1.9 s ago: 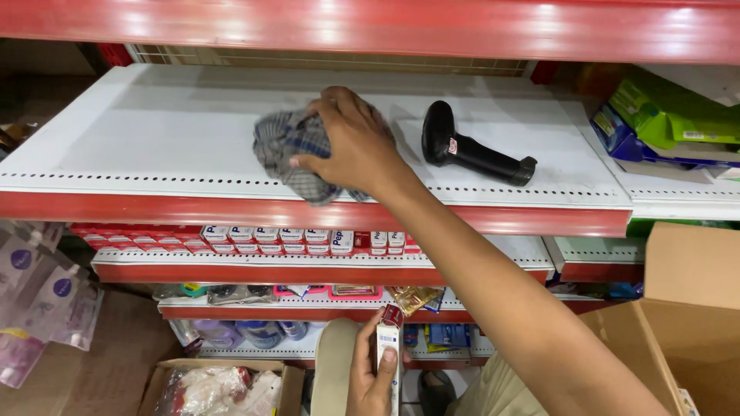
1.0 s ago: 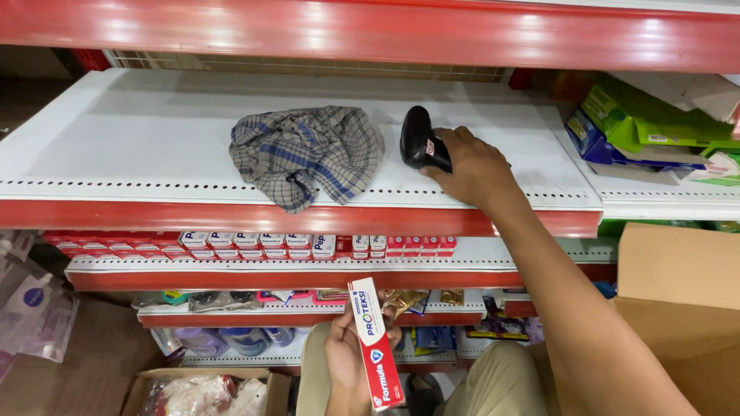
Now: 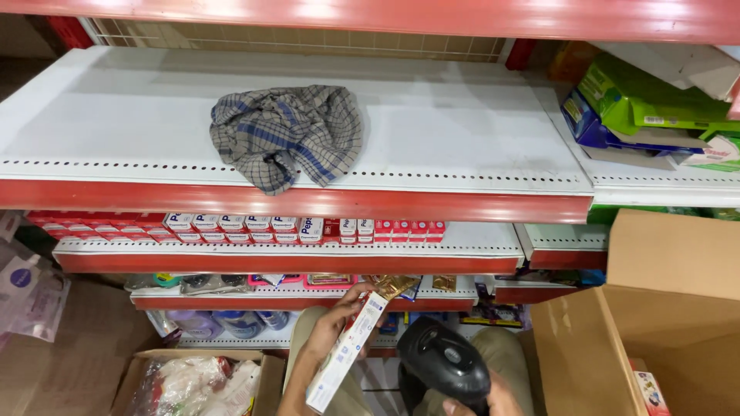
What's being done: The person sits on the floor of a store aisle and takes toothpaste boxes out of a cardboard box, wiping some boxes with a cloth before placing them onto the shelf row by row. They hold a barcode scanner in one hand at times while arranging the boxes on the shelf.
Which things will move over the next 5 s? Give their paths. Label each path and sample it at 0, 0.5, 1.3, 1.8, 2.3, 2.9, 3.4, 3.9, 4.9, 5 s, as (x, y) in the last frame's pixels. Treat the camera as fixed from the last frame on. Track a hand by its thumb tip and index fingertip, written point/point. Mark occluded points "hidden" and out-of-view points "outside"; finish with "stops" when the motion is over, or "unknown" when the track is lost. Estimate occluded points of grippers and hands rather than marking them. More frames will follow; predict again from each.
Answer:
black barcode scanner: (445, 367) (428, 391) (496, 269) (430, 136) (406, 128) stops
red and white Formula toothpaste box: (348, 351) (314, 348) (327, 325) (387, 310) (457, 304) (463, 246) (455, 238) (443, 236) stops
orange Junior toothpaste box: hidden hidden hidden hidden hidden hidden hidden (643, 354) (612, 368) (607, 375)
left hand: (352, 301)/(373, 285) (356, 333)/(379, 344) (355, 320)/(384, 318) (383, 280)/(387, 264) (448, 285)/(438, 266) (442, 266)/(442, 247) (439, 250)/(432, 226) (623, 369)/(560, 296) (562, 382)/(571, 339) (562, 384)/(572, 340)
right hand: (454, 389)/(455, 355) (448, 404)/(439, 380) (497, 322)/(495, 254) (426, 163)/(426, 120) (466, 361)/(473, 322) (470, 268)/(472, 250) (462, 249)/(465, 233) outside (588, 360)/(609, 317) (578, 362)/(616, 335)

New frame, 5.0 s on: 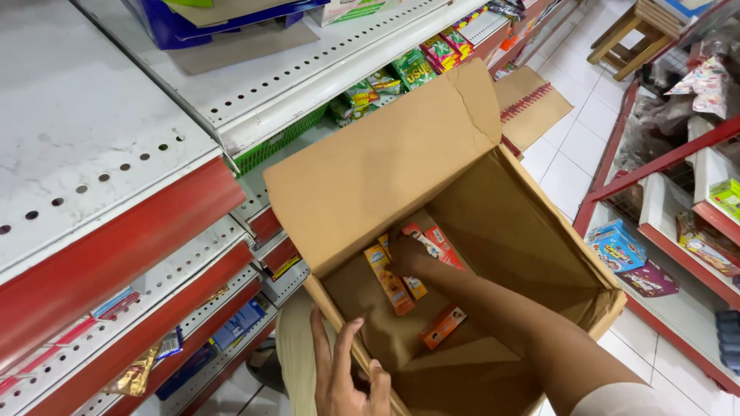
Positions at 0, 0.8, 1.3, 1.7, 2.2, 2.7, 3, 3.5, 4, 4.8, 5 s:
orange Junior toothpaste box: (406, 270) (468, 354) outside outside outside outside outside outside outside outside outside
left hand: (370, 369)/(354, 319) (388, 343)/(349, 299) outside outside outside outside outside outside outside outside outside
right hand: (384, 272)/(396, 225) (461, 328)/(441, 226) unknown

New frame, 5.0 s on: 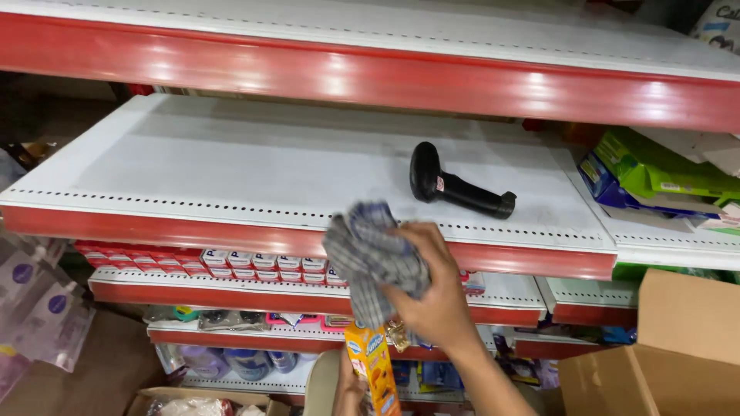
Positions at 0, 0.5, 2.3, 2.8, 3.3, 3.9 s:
gray and blue checked cloth: (372, 257) (327, 172) stops
black barcode scanner: (456, 187) (445, 176) hidden hidden (435, 413) (409, 149)
orange Junior toothpaste box: (373, 370) (358, 356) (323, 368) (312, 364) (301, 360) (353, 370)
left hand: (374, 377)/(354, 331) (354, 361)/(311, 310) (294, 334)/(290, 319) (279, 336)/(262, 314) (277, 329)/(258, 307) (319, 356)/(343, 332)
right hand: (377, 280)/(389, 233) (421, 184)/(436, 132) unknown

